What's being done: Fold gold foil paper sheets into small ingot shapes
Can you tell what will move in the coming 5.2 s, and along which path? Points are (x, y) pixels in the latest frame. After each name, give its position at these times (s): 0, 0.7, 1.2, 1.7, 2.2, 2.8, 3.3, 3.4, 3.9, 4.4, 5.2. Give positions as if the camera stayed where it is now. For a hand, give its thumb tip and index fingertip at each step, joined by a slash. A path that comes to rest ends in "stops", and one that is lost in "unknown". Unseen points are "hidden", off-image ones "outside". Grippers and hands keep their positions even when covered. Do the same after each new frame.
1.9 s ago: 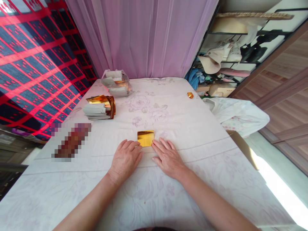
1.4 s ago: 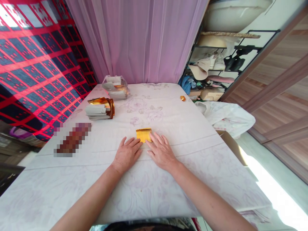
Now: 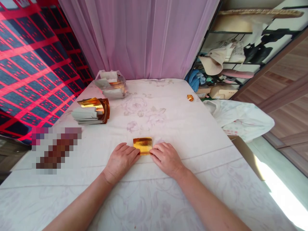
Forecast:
left hand: (140, 154)/(139, 153) (136, 151)/(136, 152) (137, 148)/(134, 153) (136, 148)/(133, 152) (138, 152)/(143, 147) (149, 167)/(151, 152) stops
right hand: (151, 154)/(150, 154) (153, 149)/(153, 152) (153, 146)/(154, 150) (152, 147)/(154, 151) (152, 146)/(154, 150) (152, 146)/(154, 150) (152, 146)/(154, 150) (152, 146)/(154, 150) stops

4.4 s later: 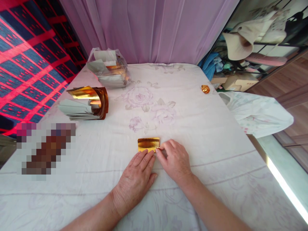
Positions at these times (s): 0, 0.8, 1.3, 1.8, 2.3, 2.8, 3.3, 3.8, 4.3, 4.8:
left hand: (156, 173)/(156, 156) (156, 172)/(156, 156) (156, 172)/(157, 155) (156, 172)/(155, 156) (155, 171)/(157, 155) (156, 171)/(156, 153) (150, 172)/(149, 155) (141, 171)/(137, 156) (154, 169)/(154, 152) (140, 167)/(143, 153)

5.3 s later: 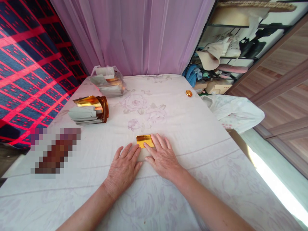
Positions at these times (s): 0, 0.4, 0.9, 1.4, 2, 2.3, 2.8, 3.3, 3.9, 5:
gold foil paper sheet: (145, 141) (146, 141) (145, 140) (146, 144) (148, 145) (150, 145) (153, 145) (153, 143) (153, 145) (151, 140)
left hand: (140, 161)/(141, 149) (139, 160)/(141, 149) (141, 154)/(142, 149) (135, 152)/(141, 148) (145, 154)/(144, 148) (142, 148)/(144, 146) (138, 146)/(136, 135) (160, 163)/(154, 146) (152, 161)/(152, 149) (152, 160)/(154, 146)
right hand: (145, 158)/(144, 144) (154, 155)/(152, 143) (165, 151)/(162, 141) (156, 151)/(149, 149) (157, 143)/(155, 140) (159, 143)/(158, 144) (159, 138)/(159, 139) (161, 137)/(160, 137) (159, 156)/(157, 150) (158, 141)/(161, 144)

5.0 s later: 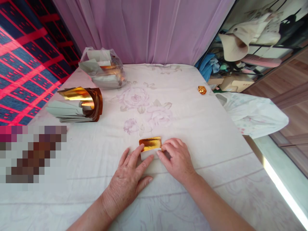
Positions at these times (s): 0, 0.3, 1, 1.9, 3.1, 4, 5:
left hand: (149, 174)/(153, 157) (152, 178)/(154, 159) (160, 190)/(159, 163) (159, 189)/(159, 163) (159, 188)/(159, 163) (159, 187)/(159, 161) (163, 186)/(160, 159)

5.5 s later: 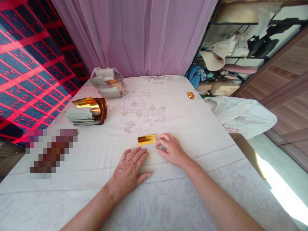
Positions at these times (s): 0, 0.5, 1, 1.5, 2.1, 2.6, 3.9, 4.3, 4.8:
left hand: (149, 172)/(148, 155) (144, 172)/(142, 156) (148, 169)/(145, 154) (144, 166)/(143, 155) (144, 164)/(144, 153) (144, 164)/(144, 149) (144, 163)/(140, 144) (143, 163)/(142, 146) (138, 159)/(142, 154)
right hand: (159, 149)/(156, 148) (159, 148)/(156, 147) (148, 151)/(155, 148) (159, 149)/(156, 140) (157, 149)/(155, 141) (158, 149)/(155, 142) (157, 151)/(154, 146) (157, 152)/(155, 153) (156, 157)/(156, 160)

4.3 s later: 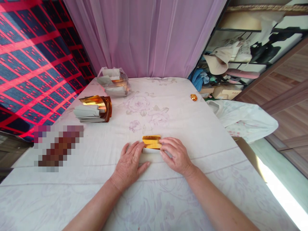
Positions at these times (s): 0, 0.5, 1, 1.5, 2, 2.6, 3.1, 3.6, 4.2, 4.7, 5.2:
gold foil paper sheet: (152, 144) (152, 147) (152, 149) (151, 149) (151, 149) stops
left hand: (147, 161)/(146, 144) (143, 157)/(146, 152) (145, 158)/(145, 152) (144, 160)/(146, 147) (146, 159)/(149, 149) (146, 159)/(149, 149) (147, 160)/(149, 148) (154, 162)/(150, 146) (152, 161)/(147, 146) (151, 160)/(147, 146) (150, 160)/(148, 146)
right hand: (162, 151)/(160, 151) (160, 155)/(160, 159) (157, 157)/(159, 161) (156, 158)/(152, 154) (154, 156)/(151, 150) (157, 152)/(154, 144) (157, 151)/(157, 146) (160, 149)/(158, 146) (164, 146)/(160, 143) (162, 146)/(160, 140) (163, 147)/(163, 147)

